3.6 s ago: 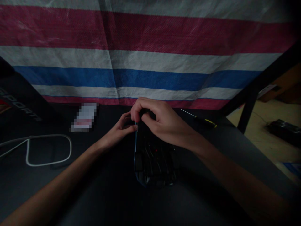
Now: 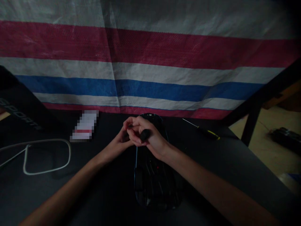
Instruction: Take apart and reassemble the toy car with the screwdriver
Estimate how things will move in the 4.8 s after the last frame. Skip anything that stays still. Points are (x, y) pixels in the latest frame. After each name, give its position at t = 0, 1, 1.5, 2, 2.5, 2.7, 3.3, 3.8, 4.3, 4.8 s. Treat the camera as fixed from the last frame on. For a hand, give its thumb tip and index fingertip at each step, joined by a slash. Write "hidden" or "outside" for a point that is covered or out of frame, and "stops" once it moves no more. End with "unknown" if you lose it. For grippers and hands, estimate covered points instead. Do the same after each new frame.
black toy car chassis: (157, 169) (157, 169) (157, 169) (157, 169) (157, 169) (157, 169) (157, 169) (157, 169) (157, 169) (155, 158)
blue toy car body shell: (136, 164) hidden hidden hidden hidden hidden hidden hidden hidden (136, 158)
black-handled screwdriver: (144, 135) hidden hidden hidden hidden hidden hidden hidden (190, 166) (190, 166)
right hand: (131, 123)/(125, 129) (175, 134)/(170, 134) (171, 142)/(164, 138) (171, 142)/(165, 137) (173, 141)/(166, 136) (173, 141)/(167, 136) (176, 142)/(170, 136) (176, 141)/(169, 137) (166, 124)/(165, 123) (132, 122)/(146, 112)

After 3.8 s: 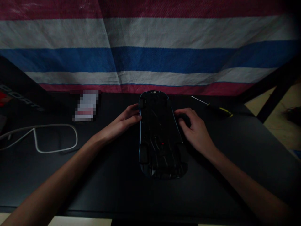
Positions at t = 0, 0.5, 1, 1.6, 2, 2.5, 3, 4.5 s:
black toy car chassis: (160, 134) (160, 134) (157, 136) (158, 135) (159, 138) (163, 142) hidden (196, 132)
blue toy car body shell: hidden hidden (139, 136) (139, 138) (139, 138) (141, 138) (156, 135) (153, 135)
left hand: (141, 117)/(141, 105) (140, 117)/(141, 103) (141, 116)/(139, 100) (142, 117)/(135, 96) (141, 117)/(137, 98) (142, 116)/(137, 99) (142, 115)/(138, 99) (139, 115)/(135, 98)
right hand: (180, 119)/(173, 115) (170, 100)/(169, 100) (132, 100)/(148, 89) (134, 98)/(149, 88) (134, 106)/(147, 85) (142, 114)/(147, 89) unknown

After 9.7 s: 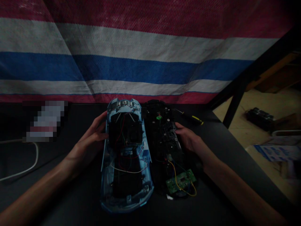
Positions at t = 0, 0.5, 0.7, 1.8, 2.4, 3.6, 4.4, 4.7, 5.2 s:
black toy car chassis: (167, 148) (168, 148) (168, 148) (168, 147) (168, 147) (168, 148) (168, 147) (169, 148) (184, 135)
left hand: (110, 131)/(111, 113) (110, 131)/(112, 113) (111, 131)/(112, 113) (110, 129)/(112, 113) (110, 128)/(112, 112) (110, 131)/(112, 112) (107, 128)/(111, 113) (105, 133)/(107, 114) (104, 133)/(107, 112)
right hand: (173, 131)/(170, 126) (174, 132)/(171, 128) (174, 131)/(171, 128) (174, 132)/(169, 128) (174, 131)/(169, 126) (174, 132)/(170, 127) (175, 132)/(171, 127) (175, 130)/(169, 123) (194, 116)/(169, 121)

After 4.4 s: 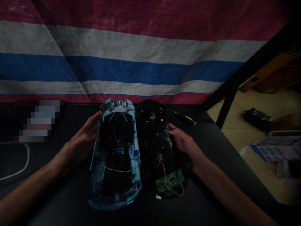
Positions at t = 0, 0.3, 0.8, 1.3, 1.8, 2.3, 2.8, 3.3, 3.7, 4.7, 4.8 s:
black toy car chassis: (160, 147) (161, 148) (175, 136) (166, 147) (148, 149) (121, 157) (121, 158) (119, 158) (119, 157) (121, 154) (121, 154)
blue toy car body shell: (116, 153) (116, 154) (116, 152) (114, 154) (112, 156) (95, 162) (98, 163) (95, 162) (96, 161) hidden hidden
left hand: (99, 129)/(105, 113) (98, 133)/(101, 114) (96, 134)/(101, 113) (97, 135)/(100, 113) (97, 136)/(100, 114) (96, 137)/(98, 113) (96, 136)/(101, 115) (96, 131)/(101, 115) (97, 131)/(101, 115) (99, 131)/(102, 115) (99, 130)/(102, 115)
right hand: (166, 132)/(163, 128) (167, 130)/(162, 124) (184, 117)/(161, 122) (183, 122)/(152, 130) (144, 126)/(147, 114) (90, 140)/(121, 107) (91, 138)/(120, 111) (92, 138)/(119, 112) (96, 136)/(120, 113) (148, 131)/(148, 127) (146, 134)/(146, 128)

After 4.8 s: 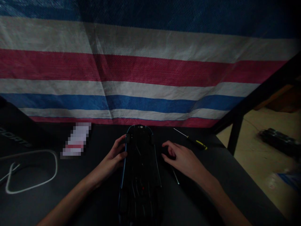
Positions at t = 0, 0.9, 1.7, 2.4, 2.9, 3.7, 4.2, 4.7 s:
black-handled screwdriver: (174, 172) (177, 158) (186, 156) (185, 157) (185, 157) (182, 157) (178, 156) (172, 160)
right hand: (163, 155)/(162, 149) (175, 145)/(173, 143) (177, 160)/(176, 160) (176, 161)/(176, 160) (176, 161)/(175, 161) (174, 160)/(173, 160) (170, 157)/(169, 157) (163, 160)/(162, 160)

